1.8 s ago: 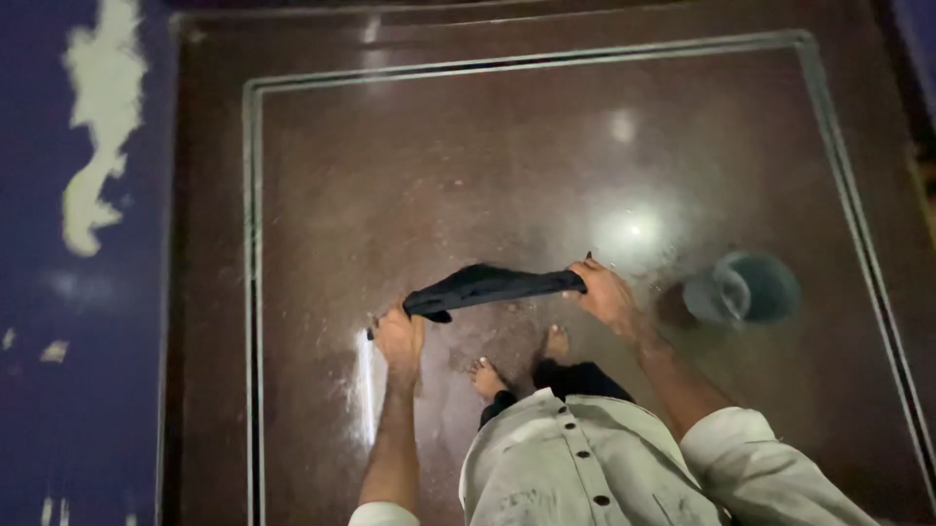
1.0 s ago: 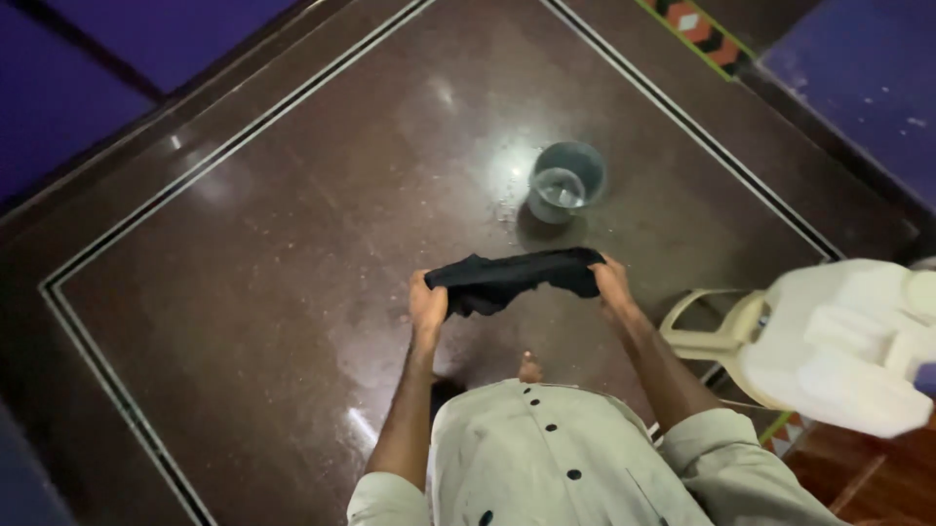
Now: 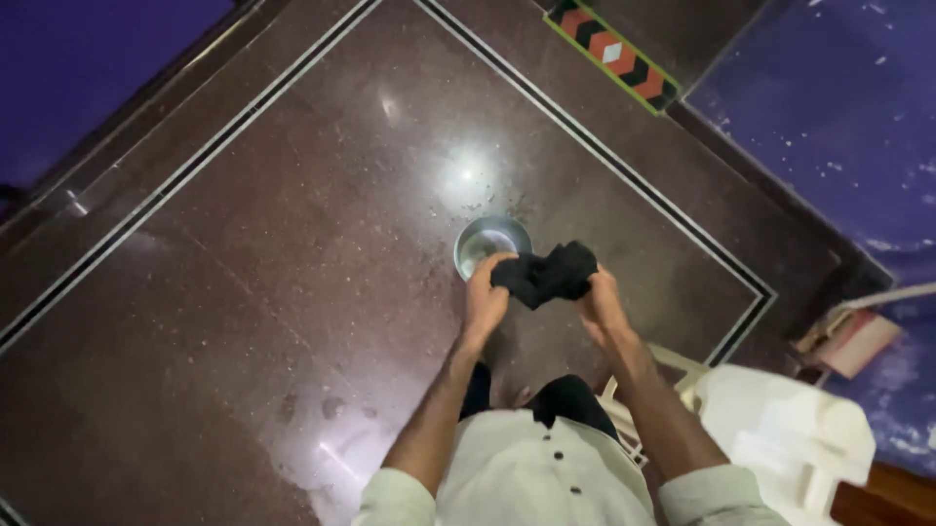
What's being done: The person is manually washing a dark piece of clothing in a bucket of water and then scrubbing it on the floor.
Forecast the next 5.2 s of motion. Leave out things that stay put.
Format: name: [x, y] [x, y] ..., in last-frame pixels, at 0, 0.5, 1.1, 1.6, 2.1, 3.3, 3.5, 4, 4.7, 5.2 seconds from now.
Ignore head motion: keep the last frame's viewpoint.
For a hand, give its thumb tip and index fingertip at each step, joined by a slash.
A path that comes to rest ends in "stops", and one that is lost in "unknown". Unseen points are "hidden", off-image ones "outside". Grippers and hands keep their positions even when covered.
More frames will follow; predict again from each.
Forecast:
dark cloth: [544, 276] [514, 230] [484, 247] [489, 249] [484, 245] [486, 221] [486, 215] [483, 207] [474, 211] [470, 193]
left hand: [498, 288]/[512, 256] [496, 257]/[489, 239] [482, 261]/[472, 246] [476, 245]/[472, 242] [475, 253]/[472, 244] [483, 231]/[482, 232] [483, 222]/[482, 225] [480, 207]/[479, 207] [496, 214]/[482, 211] [496, 197]/[488, 195]
right hand: [582, 269]/[570, 258] [556, 233]/[548, 221] [495, 259]/[496, 252] [481, 248]/[485, 250] [494, 239]/[490, 233] [486, 237]/[482, 220] [487, 226]/[484, 220] [488, 212]/[484, 210] [506, 218]/[494, 219] [503, 192]/[490, 205]

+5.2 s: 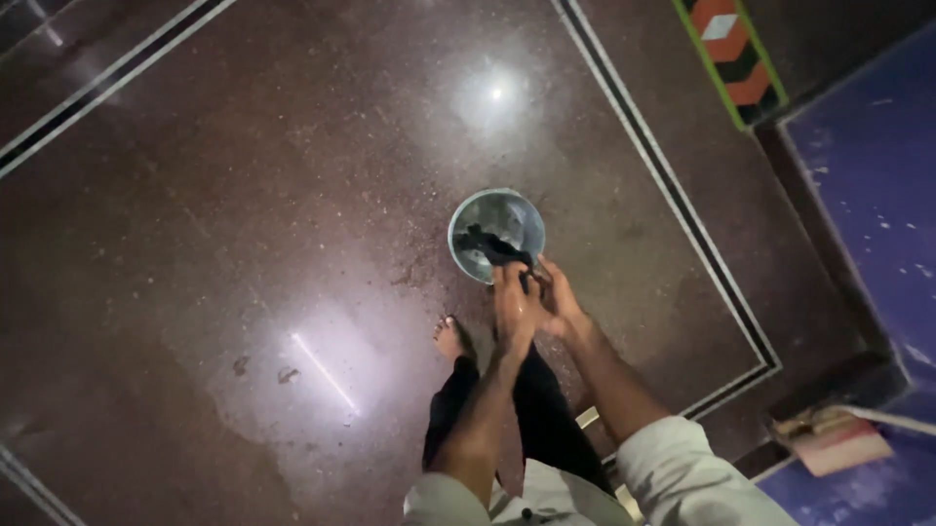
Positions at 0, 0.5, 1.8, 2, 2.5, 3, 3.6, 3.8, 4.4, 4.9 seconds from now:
dark cloth: [497, 250] [504, 242] [507, 265] [501, 256] [477, 258] [491, 250] [508, 271] [510, 274] [508, 244] [501, 251]
left hand: [529, 273]/[520, 265] [518, 256]/[484, 250] [488, 239]/[492, 246] [488, 242]/[490, 252] [487, 263]/[486, 272] [495, 265]/[496, 274] [481, 233]/[498, 235] [482, 245]/[491, 239] [513, 269]/[507, 254] [495, 228]/[486, 210]
right hand: [541, 259]/[519, 267] [511, 281]/[504, 272] [521, 259]/[507, 268] [533, 237]/[506, 242] [513, 258]/[505, 265] [499, 258]/[491, 265] [525, 291]/[516, 291] [527, 296]/[522, 300] [524, 242]/[504, 248] [501, 274]/[495, 277]

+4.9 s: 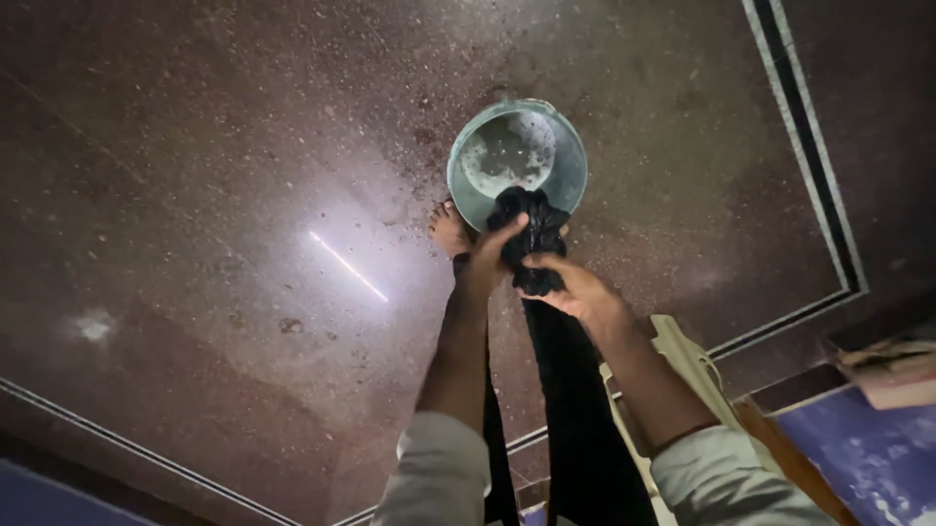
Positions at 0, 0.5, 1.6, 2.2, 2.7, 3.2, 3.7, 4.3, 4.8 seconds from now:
dark cloth: [532, 237] [533, 208] [538, 216] [547, 246] [486, 342] [86, 490] outside outside outside
left hand: [523, 216]/[509, 179] [535, 182]/[530, 177] [538, 179]/[534, 175] [558, 210]/[523, 194] [451, 312]/[418, 279] [136, 508]/[76, 491] outside outside outside
right hand: [532, 262]/[523, 260] [526, 232]/[524, 220] [520, 243]/[518, 231] [543, 270]/[536, 246] [507, 325]/[495, 288] [271, 279]/[311, 290] outside outside outside

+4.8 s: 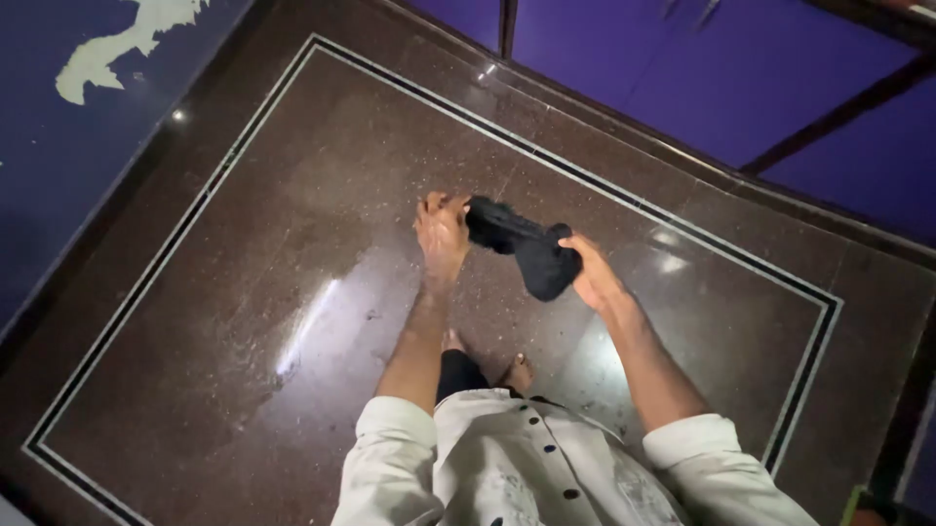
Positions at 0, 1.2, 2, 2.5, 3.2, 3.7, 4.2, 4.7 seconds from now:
dark cloth: [524, 244] [496, 134] [542, 134] [539, 119] [488, 37] [481, 91] [490, 95] [493, 98]
left hand: [463, 212]/[466, 196] [443, 85]/[449, 81] [470, 87]/[472, 88] [480, 67]/[480, 66] [437, 44]/[445, 35] [452, 107]/[447, 97] [477, 101]/[470, 86] [484, 90]/[476, 77]
right hand: [563, 243]/[554, 234] [570, 118]/[569, 123] [618, 159]/[618, 160] [608, 132]/[606, 144] [546, 76]/[547, 77] [490, 114]/[490, 112] [486, 114]/[498, 102] [490, 99]/[503, 85]

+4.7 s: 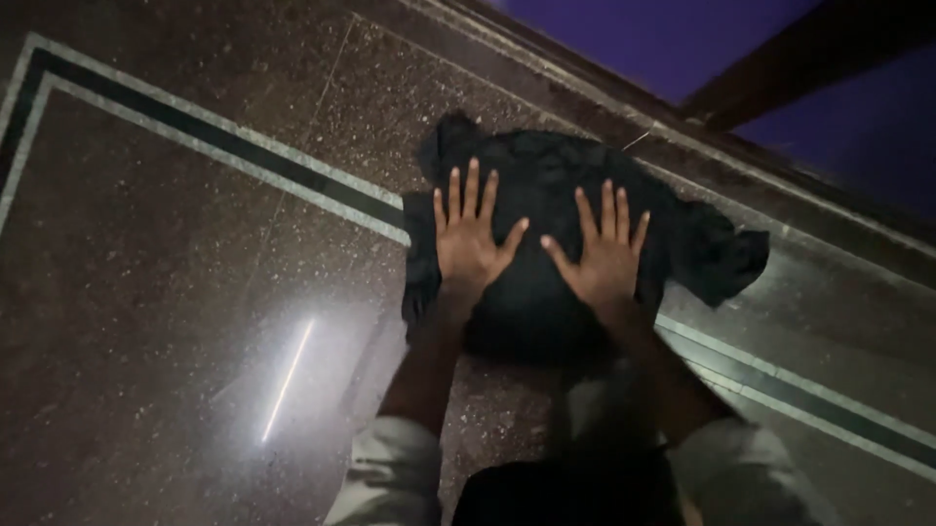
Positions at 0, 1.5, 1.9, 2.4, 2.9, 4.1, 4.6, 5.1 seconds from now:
dark cloth: [556, 241] [544, 189] [559, 158] [553, 165] [677, 220] [834, 284] [854, 258] [875, 281]
left hand: [524, 219]/[493, 170] [549, 91]/[511, 75] [564, 100]/[531, 94] [532, 105]/[510, 112] [725, 192]/[683, 192] [892, 319]/[849, 284] [877, 280]/[830, 241] [853, 336]/[858, 295]
right hand: [545, 241]/[581, 189] [597, 185]/[572, 149] [636, 189]/[613, 158] [606, 198]/[594, 164] [740, 270]/[742, 234] [871, 343]/[917, 310] [844, 299]/[895, 273] [927, 297]/outside

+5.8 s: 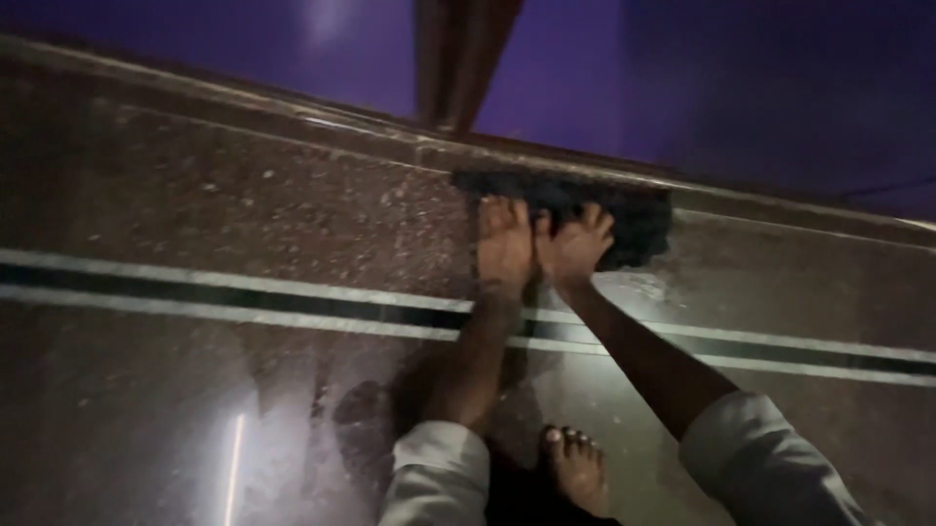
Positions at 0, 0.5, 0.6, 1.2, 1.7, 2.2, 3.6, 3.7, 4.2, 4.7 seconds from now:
dark cloth: [567, 212] [345, 192] [348, 191] [462, 289] [472, 288] [417, 271] [579, 280] [572, 290] [576, 328] [621, 261]
left hand: [485, 220]/[493, 199] [336, 196]/[267, 164] [359, 189]/[287, 169] [449, 310]/[421, 275] [446, 286]/[423, 247] [417, 280]/[390, 234] [589, 293]/[590, 248] [585, 316]/[583, 269] [587, 346]/[585, 301] [624, 269]/[612, 228]
right hand: [541, 219]/[563, 224] [355, 229]/[357, 177] [370, 236]/[370, 195] [526, 302]/[507, 286] [542, 272]/[529, 252] [421, 280]/[428, 237] [592, 294]/[609, 261] [587, 318]/[604, 286] [587, 340]/[601, 308] [627, 260]/[629, 226]

